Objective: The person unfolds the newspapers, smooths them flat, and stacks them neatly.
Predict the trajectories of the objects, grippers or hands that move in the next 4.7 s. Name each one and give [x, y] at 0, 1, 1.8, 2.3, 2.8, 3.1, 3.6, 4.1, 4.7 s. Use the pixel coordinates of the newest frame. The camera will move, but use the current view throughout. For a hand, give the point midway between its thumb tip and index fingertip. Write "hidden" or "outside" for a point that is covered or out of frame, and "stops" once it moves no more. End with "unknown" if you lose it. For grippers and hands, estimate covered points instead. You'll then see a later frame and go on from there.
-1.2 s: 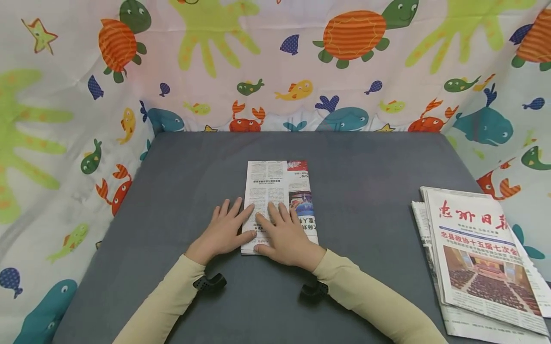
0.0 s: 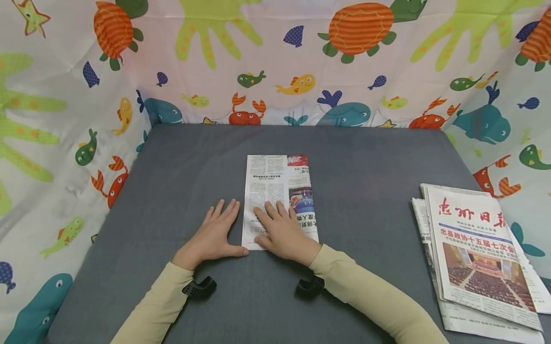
newspaper with city skyline photos: [280, 202] [279, 199] [311, 197] [318, 200] stops
right hand: [257, 221] [303, 187] [363, 199] [406, 206] [393, 199] [354, 216] [350, 220] stops

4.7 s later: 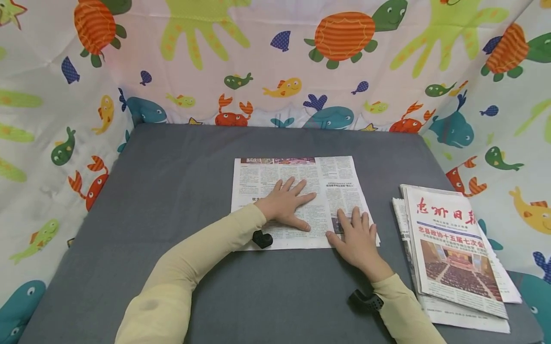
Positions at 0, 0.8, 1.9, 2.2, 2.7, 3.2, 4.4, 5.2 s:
newspaper with city skyline photos: [302, 201] [290, 214] [284, 200] [282, 197] stops
right hand: [336, 221] [317, 192] unknown

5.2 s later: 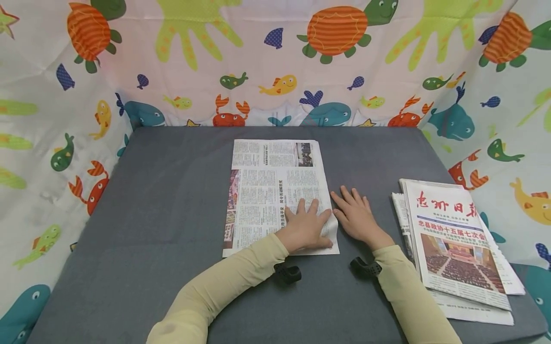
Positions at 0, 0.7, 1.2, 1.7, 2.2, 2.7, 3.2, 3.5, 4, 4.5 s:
newspaper with city skyline photos: [279, 194] [279, 195] [278, 195] [257, 193] [233, 193] [230, 195] [228, 196] [228, 196] [228, 196] hidden
left hand: [333, 225] [317, 208] [292, 179] [199, 168] [142, 199] [133, 213] [134, 218] [133, 197] [244, 175] unknown

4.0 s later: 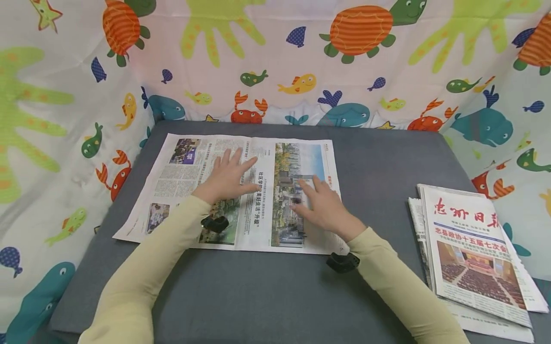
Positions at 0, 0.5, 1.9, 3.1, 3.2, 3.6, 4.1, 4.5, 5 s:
newspaper with city skyline photos: [241, 191] hidden [248, 213] [271, 208] [270, 208] hidden hidden hidden [271, 203]

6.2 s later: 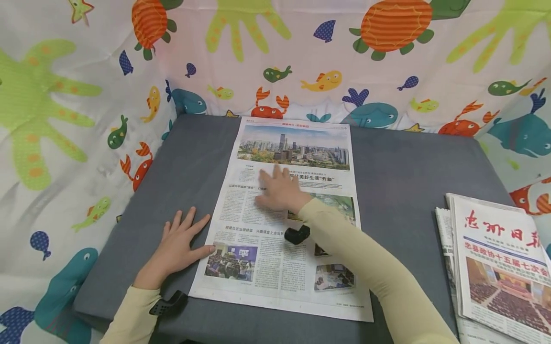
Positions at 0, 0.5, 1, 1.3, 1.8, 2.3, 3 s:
newspaper with city skyline photos: [288, 204] [288, 204] [289, 204] [289, 204] [289, 205] [289, 206] [305, 208]
right hand: [260, 183] [221, 224] [221, 225] [222, 224] [226, 220] [243, 199] [333, 147]

